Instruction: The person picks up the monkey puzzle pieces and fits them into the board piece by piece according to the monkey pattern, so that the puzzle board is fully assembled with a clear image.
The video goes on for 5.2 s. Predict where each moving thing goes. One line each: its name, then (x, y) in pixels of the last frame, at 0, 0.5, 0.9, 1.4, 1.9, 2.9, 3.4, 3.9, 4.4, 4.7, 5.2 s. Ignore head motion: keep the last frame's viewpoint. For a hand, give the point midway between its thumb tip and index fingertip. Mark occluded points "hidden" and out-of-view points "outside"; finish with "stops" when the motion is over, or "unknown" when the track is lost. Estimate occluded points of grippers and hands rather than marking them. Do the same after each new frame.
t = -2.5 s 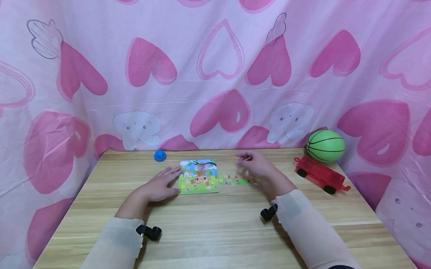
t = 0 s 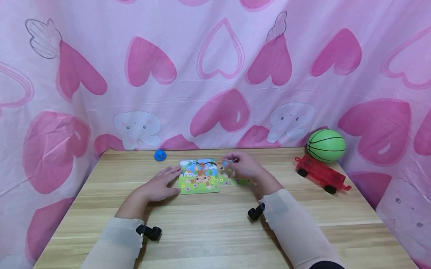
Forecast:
blue and orange middle-row puzzle piece: (224, 164) (209, 165) (206, 169) (206, 172) (207, 174) stops
right hand: (225, 162) (210, 162) (205, 166) (205, 171) (206, 173) (207, 174) (215, 165) (225, 169) (225, 178) stops

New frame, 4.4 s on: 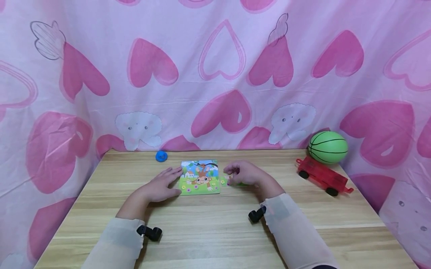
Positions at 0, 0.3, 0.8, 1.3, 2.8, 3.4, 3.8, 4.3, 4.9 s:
green corner puzzle piece with yellow and pink flowers: (226, 182) (226, 181) (226, 180) (226, 180) (188, 184) stops
right hand: (226, 179) (226, 180) (226, 181) (227, 181) (189, 180) (187, 181) (187, 185) (187, 186) (190, 183)

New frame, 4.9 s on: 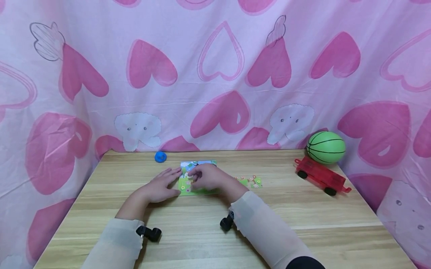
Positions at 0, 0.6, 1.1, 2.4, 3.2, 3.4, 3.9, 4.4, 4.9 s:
green edge puzzle piece with monkey face part: (243, 182) (243, 182) (243, 182) (240, 181) (233, 181) (225, 181) (206, 184) (200, 184) (199, 186)
right hand: (189, 183) (223, 174) (240, 177) (242, 182) (236, 179) (227, 178) (207, 181) (198, 183) (198, 185)

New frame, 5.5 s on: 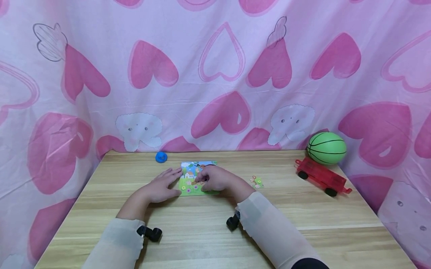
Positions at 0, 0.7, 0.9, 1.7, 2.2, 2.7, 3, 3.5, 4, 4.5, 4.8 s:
green corner puzzle piece with monkey ear: (257, 182) (257, 182) (257, 182) (257, 182) (257, 182) (257, 180) (257, 180) (257, 181) (248, 181) (222, 184) (214, 185)
right hand: (199, 188) (204, 180) (218, 175) (255, 172) (258, 177) (258, 179) (257, 181) (257, 182) (249, 178) (224, 180) (215, 181)

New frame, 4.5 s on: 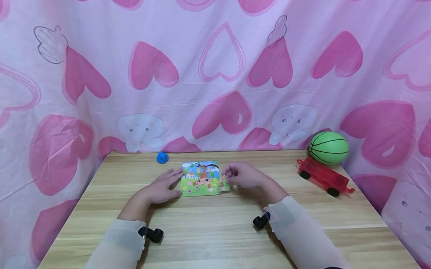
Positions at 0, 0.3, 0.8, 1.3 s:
green corner puzzle piece with monkey ear: (223, 185) (214, 185) stops
right hand: (225, 180) (215, 181) stops

